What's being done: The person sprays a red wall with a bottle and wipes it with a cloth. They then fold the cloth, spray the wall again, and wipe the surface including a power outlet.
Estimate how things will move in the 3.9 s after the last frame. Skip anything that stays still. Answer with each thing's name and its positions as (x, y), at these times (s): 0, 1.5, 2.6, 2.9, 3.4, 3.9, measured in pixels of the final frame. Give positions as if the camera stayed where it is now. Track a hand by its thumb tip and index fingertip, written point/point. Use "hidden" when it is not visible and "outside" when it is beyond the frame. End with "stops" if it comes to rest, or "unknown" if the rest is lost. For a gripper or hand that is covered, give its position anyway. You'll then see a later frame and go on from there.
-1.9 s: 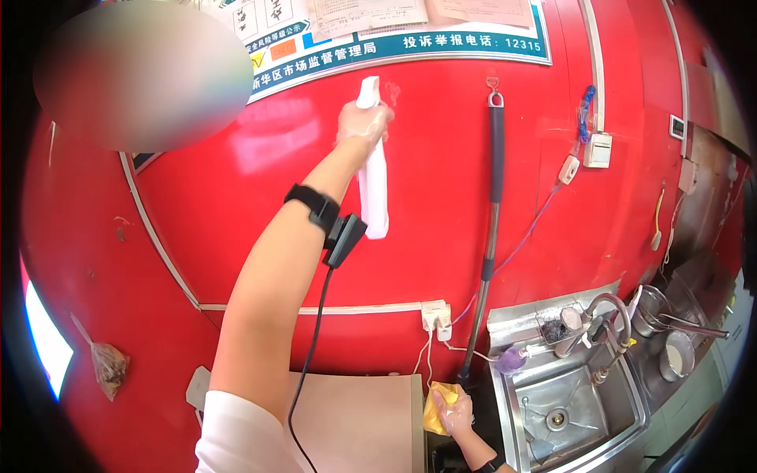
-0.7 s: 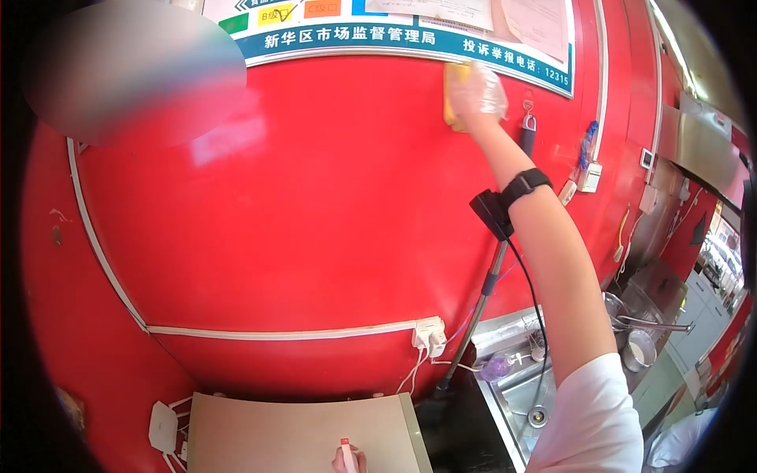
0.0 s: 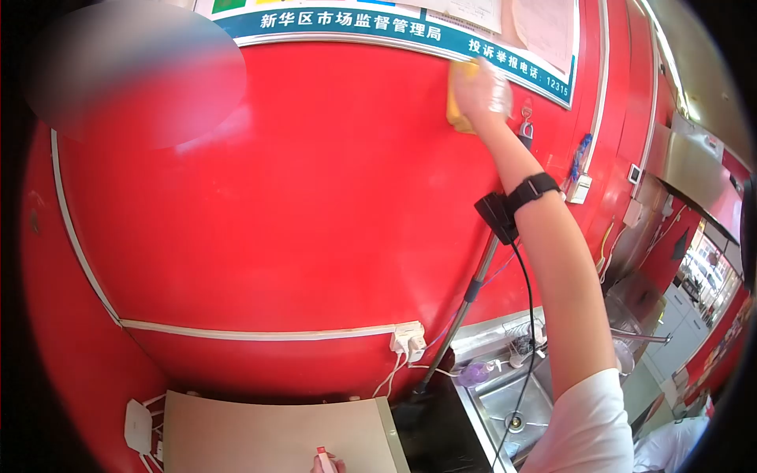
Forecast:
yellow cloth: (461, 97) (397, 277) hidden hidden (402, 320) hidden
left hand: (336, 456)/(331, 452) (338, 458)/(330, 454) (336, 458)/(325, 452) (336, 459)/(324, 452) (321, 461)/(308, 451) (331, 459)/(317, 452)
right hand: (459, 63)/(471, 67) (407, 276)/(404, 273) (491, 129)/(498, 117) (488, 114)/(503, 106) (410, 315)/(411, 313) (450, 194)/(459, 201)

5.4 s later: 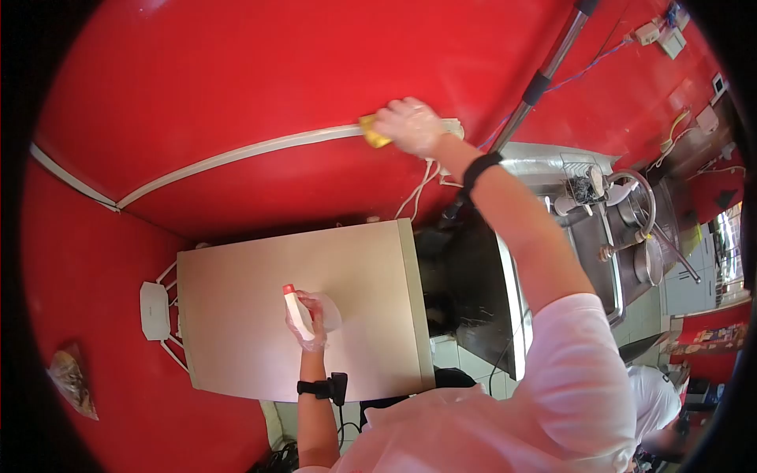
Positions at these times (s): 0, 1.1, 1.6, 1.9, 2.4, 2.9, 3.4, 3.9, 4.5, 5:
white spray bottle with red nozzle: (305, 313) (310, 313) (306, 313) (306, 312) (307, 312) (334, 313) (360, 303) stops
yellow cloth: (375, 130) (271, 142) (349, 141) (440, 132) (402, 137) (441, 274) (465, 309) (442, 328) (346, 382) (317, 366)
left hand: (318, 302)/(306, 293) (325, 300)/(313, 293) (319, 301)/(308, 294) (321, 299)/(304, 289) (319, 300)/(304, 293) (344, 298)/(329, 284) (374, 314)/(346, 298) (438, 354)/(427, 331) (357, 378)/(339, 353) (323, 360)/(332, 343)
right hand: (394, 131)/(384, 127) (256, 150)/(253, 144) (341, 120)/(361, 122) (428, 115)/(446, 116) (398, 117)/(414, 121) (454, 244)/(441, 241) (485, 298)/(466, 291) (453, 322)/(446, 309) (358, 385)/(347, 369) (341, 398)/(331, 390)

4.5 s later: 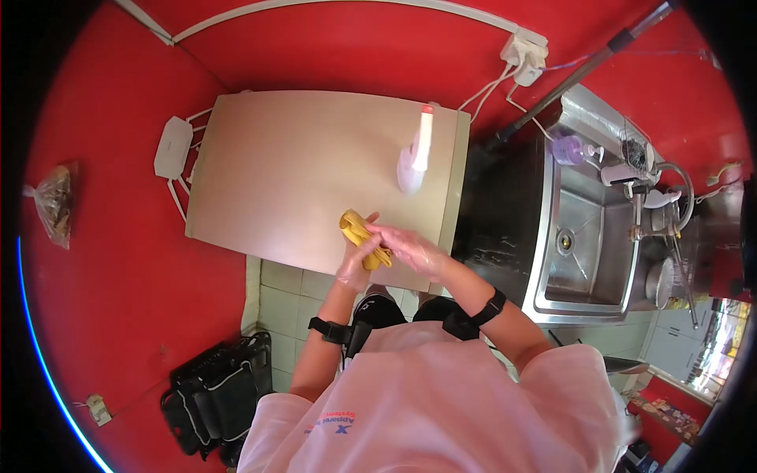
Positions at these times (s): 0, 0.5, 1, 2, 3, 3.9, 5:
white spray bottle with red nozzle: (415, 160) (415, 160) (418, 157) (495, 190) (542, 198) (537, 207) (545, 215)
yellow cloth: (364, 239) (340, 211) (330, 221) (513, 38) (561, 46) (564, 41) (509, 111)
left hand: (380, 234)/(365, 209) (349, 207)/(362, 196) (322, 210)/(341, 210) (513, 49)/(513, 28) (560, 51)/(554, 41) (565, 43)/(549, 29) (522, 99)/(509, 99)
right hand: (381, 239)/(370, 226) (355, 250)/(347, 241) (395, 171)/(433, 129) (491, 178)/(504, 161) (541, 180)/(550, 172) (535, 192)/(544, 183) (545, 202)/(552, 194)

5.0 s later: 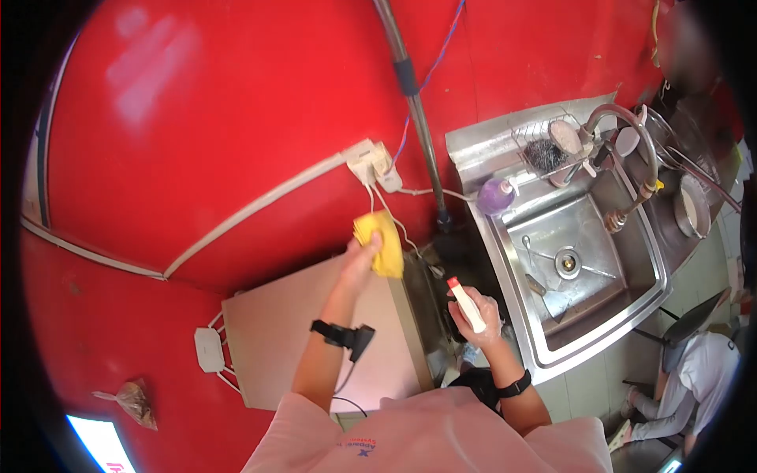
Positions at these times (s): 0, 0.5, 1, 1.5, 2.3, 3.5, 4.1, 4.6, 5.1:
white spray bottle with red nozzle: (470, 309) (441, 338) (435, 342) (443, 339) (479, 299) (468, 296) (469, 299) (470, 303) (485, 302)
yellow cloth: (380, 242) (406, 316) (403, 322) (397, 304) (357, 133) (331, 150) (342, 155) (341, 155) (390, 118)
left hand: (378, 228)/(380, 226) (381, 301)/(414, 301) (378, 309)/(411, 308) (382, 293)/(403, 291) (345, 149)/(347, 126) (322, 160)/(325, 140) (334, 162)/(337, 145) (334, 160)/(337, 143) (374, 118)/(378, 104)
right hand: (454, 304)/(457, 291) (426, 342)/(420, 334) (420, 344)/(417, 336) (431, 343)/(425, 333) (469, 305)/(467, 295) (456, 300)/(455, 287) (460, 301)/(459, 287) (460, 305)/(460, 292) (475, 304)/(476, 292)

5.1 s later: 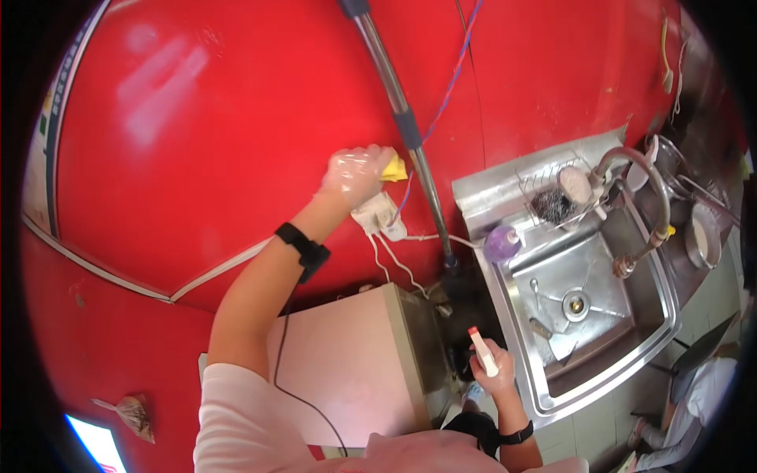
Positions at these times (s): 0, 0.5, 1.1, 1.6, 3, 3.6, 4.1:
white spray bottle with red nozzle: (485, 355) (493, 358) (486, 364) (478, 362) (484, 360) (497, 363) (496, 379)
yellow cloth: (393, 169) (381, 162) (339, 133) (282, 169) (315, 107) (377, 101) (263, 30)
left hand: (376, 169)/(380, 155) (364, 166)/(367, 151) (321, 148)/(321, 129) (271, 180)/(265, 165) (296, 115)/(295, 99) (361, 114)/(359, 99) (282, 35)/(265, 32)
right hand: (475, 356)/(477, 344) (481, 362)/(481, 353) (473, 369)/(472, 360) (464, 368)/(463, 358) (474, 362)/(473, 354) (485, 365)/(485, 355) (484, 379)/(485, 368)

